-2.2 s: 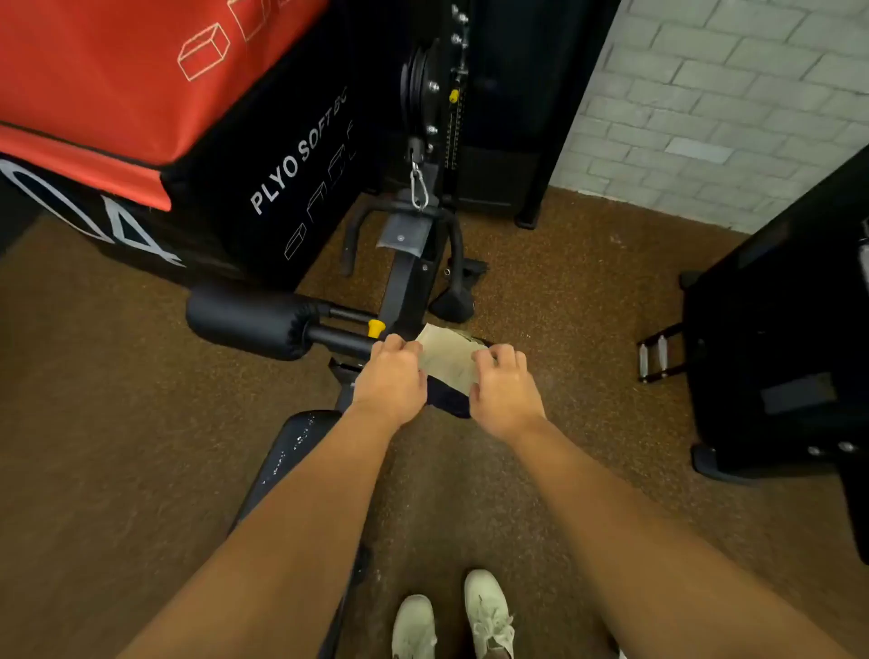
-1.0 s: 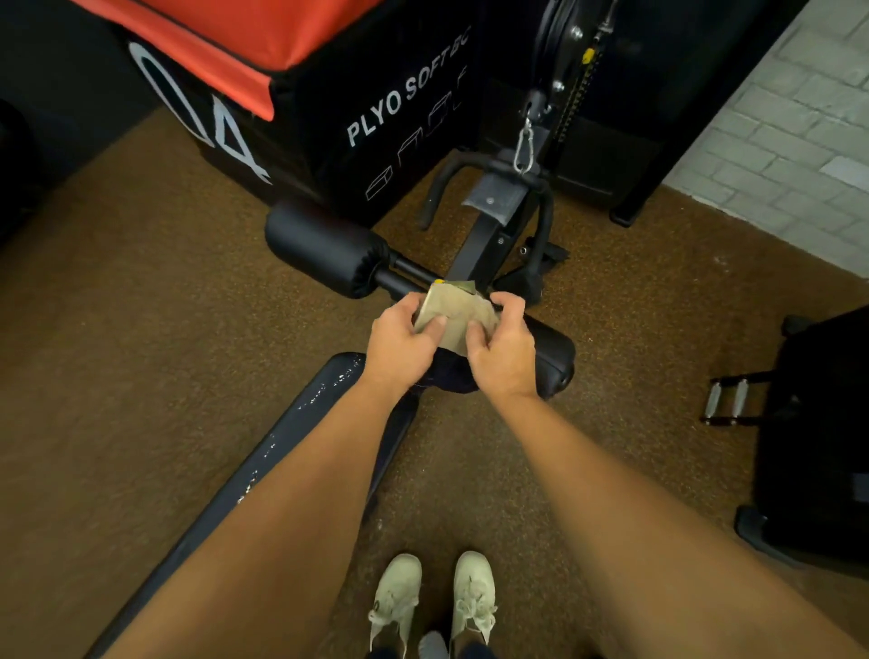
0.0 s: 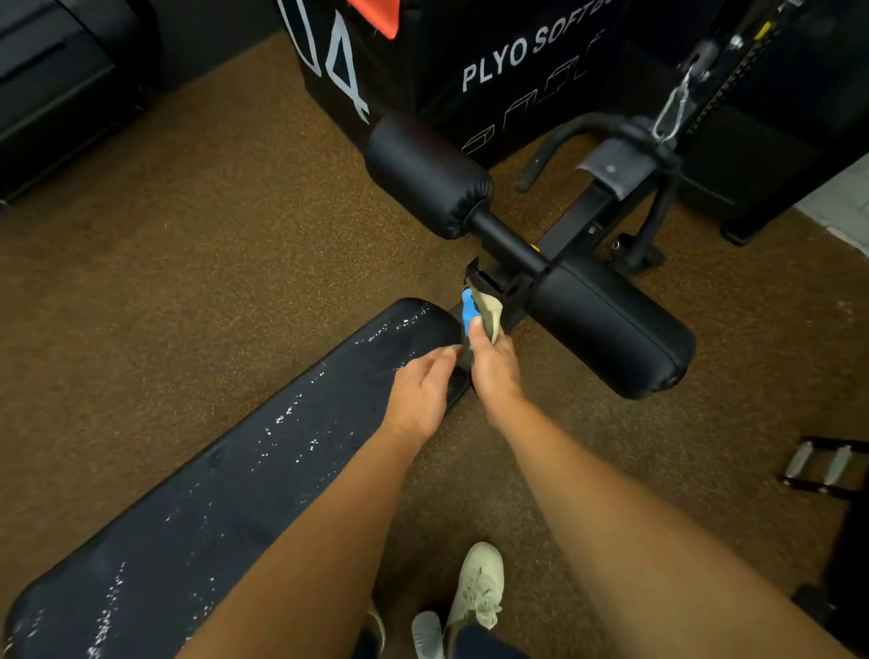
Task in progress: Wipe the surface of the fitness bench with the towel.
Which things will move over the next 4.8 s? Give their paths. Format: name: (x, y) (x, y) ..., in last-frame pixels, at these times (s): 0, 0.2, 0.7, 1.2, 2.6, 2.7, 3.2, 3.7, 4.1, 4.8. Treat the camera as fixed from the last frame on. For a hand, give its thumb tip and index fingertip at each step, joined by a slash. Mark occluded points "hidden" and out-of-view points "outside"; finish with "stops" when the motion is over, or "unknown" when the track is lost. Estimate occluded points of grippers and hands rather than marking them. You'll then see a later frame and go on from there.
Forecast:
folded beige, navy and blue towel: (482, 317) (466, 334) (439, 353) (439, 354) (416, 360) (420, 361) (436, 342) (421, 334) (418, 331) (409, 318)
left hand: (454, 346)/(473, 346) (403, 371)/(401, 360) (369, 405)/(352, 378) (373, 409)/(351, 382) (373, 413)/(350, 379) (373, 412)/(351, 378) (373, 413)/(350, 378) (374, 403)/(349, 367) stops
right hand: (472, 317)/(474, 316) (464, 339)/(466, 327) (427, 378)/(446, 345) (424, 384)/(424, 348) (403, 384)/(412, 360) (415, 383)/(422, 360) (432, 356)/(438, 337) (415, 353)/(425, 334) (411, 352)/(420, 331) (401, 333)/(407, 318)

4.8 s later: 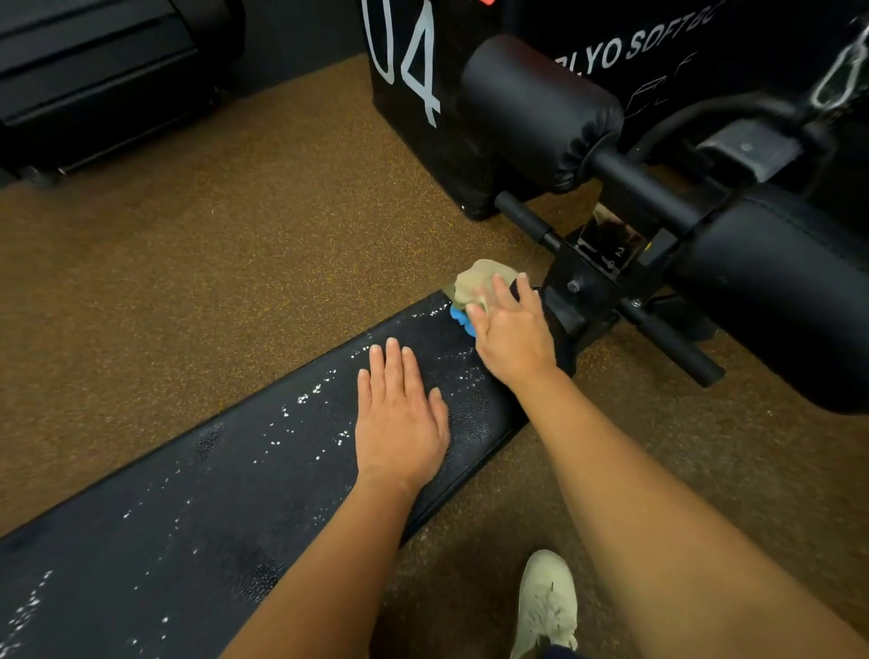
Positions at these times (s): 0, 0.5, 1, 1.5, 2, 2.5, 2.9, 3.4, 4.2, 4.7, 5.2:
folded beige, navy and blue towel: (486, 292) (495, 293) (493, 290) (471, 283) (458, 295) (468, 288) (455, 293) (418, 311) (443, 336) (483, 335) (452, 353)
right hand: (476, 306)/(480, 296) (480, 319)/(489, 289) (487, 312)/(491, 288) (460, 302)/(465, 282) (465, 319)/(459, 293) (469, 308)/(467, 287) (454, 312)/(449, 287) (420, 331)/(410, 307) (456, 365)/(439, 339) (479, 361)/(483, 340) (451, 390)/(447, 363)

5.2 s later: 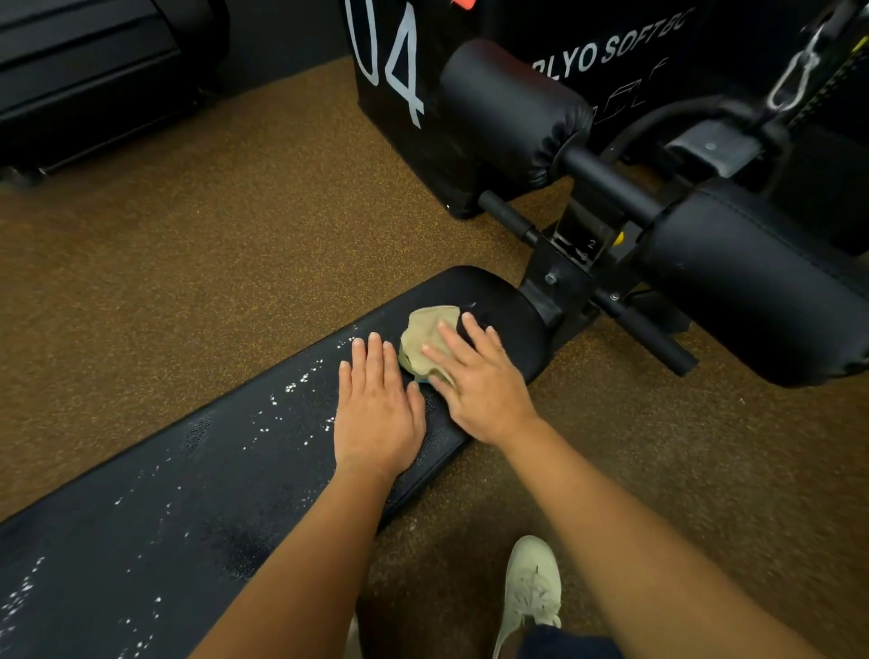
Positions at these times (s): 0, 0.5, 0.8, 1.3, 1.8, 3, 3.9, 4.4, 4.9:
folded beige, navy and blue towel: (434, 341) (452, 350) (447, 362) (472, 342) (477, 346) (522, 311) (486, 281) (477, 277) (475, 282)
right hand: (434, 376)/(430, 352) (464, 376)/(457, 355) (458, 392)/(448, 367) (479, 369)/(476, 348) (474, 382)/(473, 351) (513, 328)/(545, 304) (485, 295)/(505, 268) (475, 294)/(487, 258) (480, 301)/(475, 261)

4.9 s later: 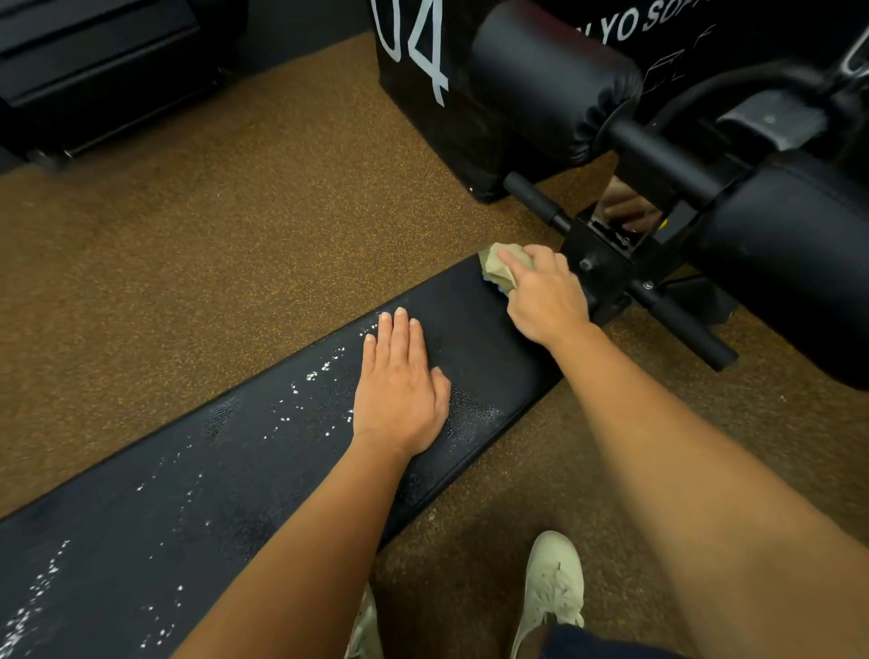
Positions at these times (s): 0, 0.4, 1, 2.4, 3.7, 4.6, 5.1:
folded beige, navy and blue towel: (505, 268) (495, 263) (461, 272) (429, 277) (425, 288) (412, 298) (394, 320)
left hand: (437, 365)/(411, 316) (437, 364)/(410, 316) (437, 363)/(411, 316) (435, 363)/(409, 317) (433, 366)/(401, 320) (389, 385)/(366, 337) (385, 386)/(357, 342)
right hand: (511, 288)/(505, 246) (506, 281)/(494, 241) (459, 286)/(447, 254) (419, 280)/(420, 262) (419, 310)/(399, 277) (401, 332)/(383, 291) (407, 351)/(368, 310)

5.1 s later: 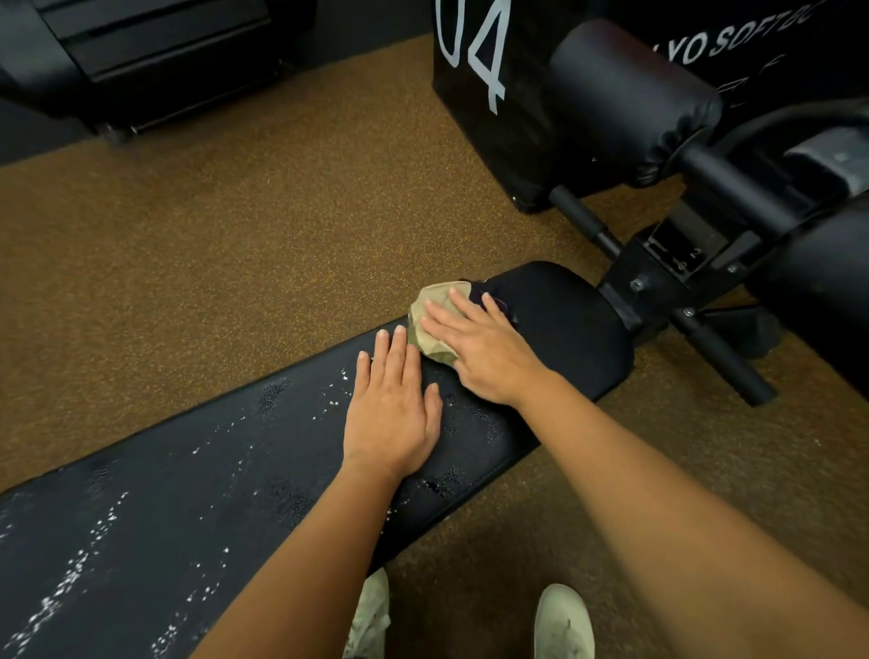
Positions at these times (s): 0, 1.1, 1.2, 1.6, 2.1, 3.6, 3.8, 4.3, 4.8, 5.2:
folded beige, navy and blue towel: (445, 319) (430, 328) (444, 314) (437, 306) (414, 311) (409, 311) (387, 335) (407, 321) (397, 345) (409, 364)
left hand: (433, 382)/(408, 337) (404, 386)/(380, 337) (399, 386)/(376, 339) (398, 386)/(375, 340) (397, 386)/(374, 339) (386, 390)/(350, 344) (385, 390)/(350, 346) (386, 391)/(351, 347) (381, 397)/(349, 347) (381, 400)/(352, 348)
right hand: (454, 351)/(421, 308) (448, 359)/(409, 322) (455, 341)/(424, 302) (439, 329)/(415, 290) (400, 323)/(407, 304) (399, 321)/(401, 304) (383, 348)/(358, 319) (411, 345)/(378, 307) (410, 375)/(368, 340) (425, 399)/(387, 358)

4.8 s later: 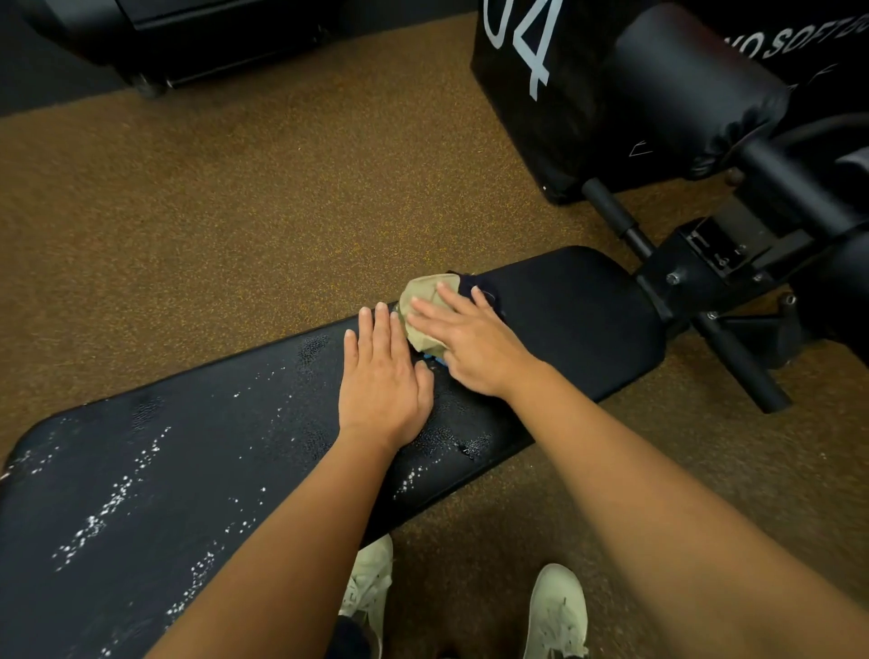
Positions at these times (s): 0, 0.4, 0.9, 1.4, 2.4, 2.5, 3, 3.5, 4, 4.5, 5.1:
folded beige, navy and blue towel: (436, 312) (448, 332) (473, 327) (461, 348) (495, 348) (482, 365) (511, 374) (510, 363) (492, 387) (507, 405) (531, 395)
left hand: (421, 359)/(389, 310) (421, 362)/(392, 312) (418, 366)/(392, 315) (418, 366)/(392, 316) (415, 365)/(391, 318) (415, 365)/(390, 317) (414, 365)/(390, 317) (415, 365)/(391, 319) (414, 367)/(390, 320) (414, 375)/(391, 327) (413, 376)/(391, 328)
right hand: (446, 343)/(408, 306) (460, 367)/(426, 324) (468, 362)/(456, 309) (463, 389)/(443, 340) (488, 388)/(476, 334) (478, 405)/(463, 353) (520, 417)/(497, 366) (505, 405)/(495, 352) (469, 431)/(472, 373) (491, 447)/(492, 390) (486, 423)/(525, 376)

